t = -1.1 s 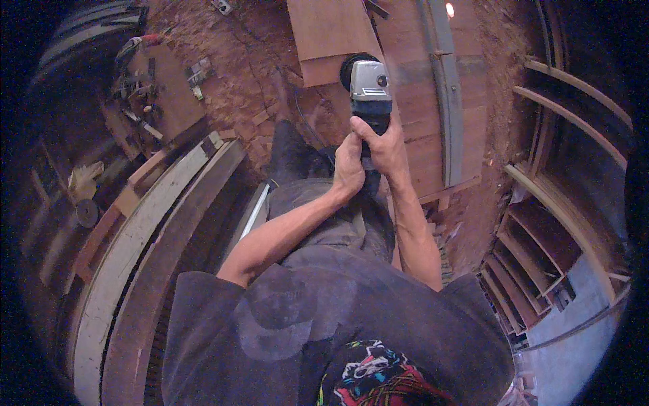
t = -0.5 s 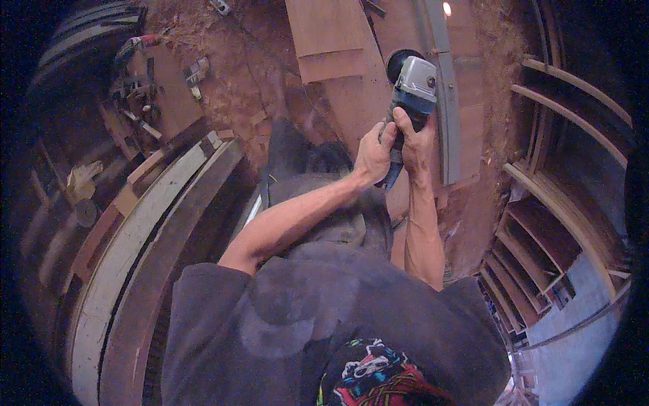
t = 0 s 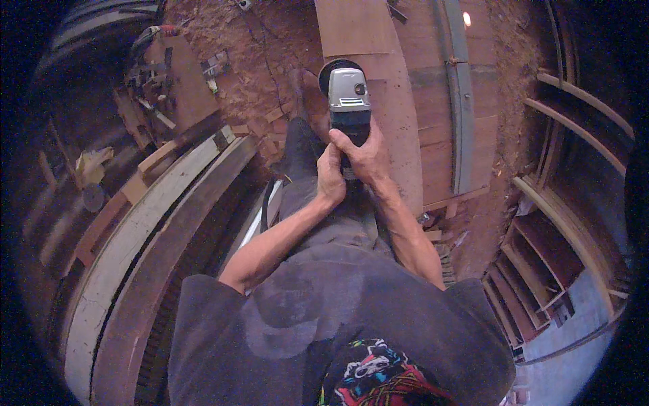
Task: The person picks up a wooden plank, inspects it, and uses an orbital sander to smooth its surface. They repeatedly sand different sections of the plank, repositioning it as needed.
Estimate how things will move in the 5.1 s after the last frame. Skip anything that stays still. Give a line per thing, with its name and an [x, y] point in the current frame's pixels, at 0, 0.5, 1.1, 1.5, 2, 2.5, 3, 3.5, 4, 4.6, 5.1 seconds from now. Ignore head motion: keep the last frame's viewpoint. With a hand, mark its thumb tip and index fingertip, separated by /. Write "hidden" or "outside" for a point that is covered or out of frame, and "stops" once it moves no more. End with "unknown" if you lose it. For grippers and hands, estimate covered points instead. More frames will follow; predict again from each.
angle grinder sander with yellow disc: [350, 116] [338, 116] [338, 115] [341, 115] [346, 113] [353, 113] [356, 114] [383, 130] [398, 167] [387, 160] [332, 220]
thin wide wooden plank: [353, 22] [353, 22] [353, 22] [353, 22] [353, 22] [353, 22] [353, 22] [353, 22] [353, 22] [353, 22] outside
left hand: [329, 143]/[351, 140] [317, 144]/[342, 141] [319, 144]/[344, 139] [322, 145]/[345, 137] [328, 142]/[350, 139] [334, 140]/[356, 142] [333, 137]/[356, 142] [363, 153]/[365, 150] [336, 212]/[372, 171] [289, 150]/[366, 132] outside
right hand: [329, 133]/[346, 122] [318, 133]/[336, 120] [319, 133]/[338, 121] [321, 133]/[340, 121] [326, 131]/[343, 119] [330, 128]/[347, 109] [335, 123]/[349, 116] [367, 139]/[380, 129] [409, 160]/[392, 152] [406, 164]/[388, 152] [355, 232]/[346, 209]

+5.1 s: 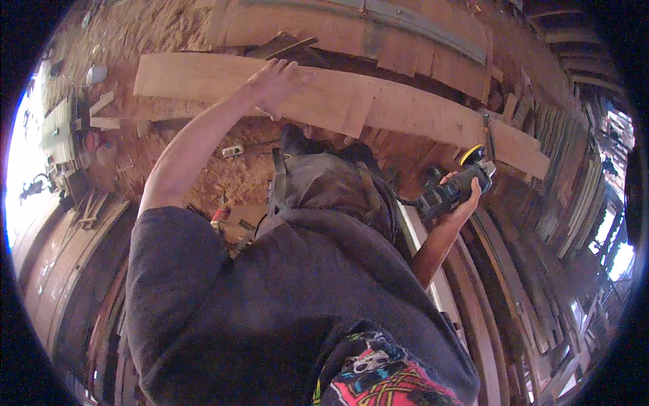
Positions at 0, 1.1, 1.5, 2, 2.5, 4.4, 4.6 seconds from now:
angle grinder sander with yellow disc: [461, 186] [451, 186] [450, 186] [450, 185] [451, 189] [444, 159] [444, 159]
thin wide wooden plank: [246, 82] [275, 92] [289, 89] [295, 86] [278, 81] [271, 82] [271, 82]
left hand: [273, 119]/[311, 75] [331, 111]/[332, 89] [366, 117]/[369, 107] [356, 103]/[359, 100] [284, 57]/[276, 60] [413, 206]/[431, 180] [413, 212]/[429, 184]
right hand: [477, 179]/[460, 172] [468, 176]/[455, 172] [467, 174]/[454, 171] [466, 174]/[452, 170] [467, 178]/[452, 175] [450, 152]/[435, 151] [447, 154]/[433, 152]

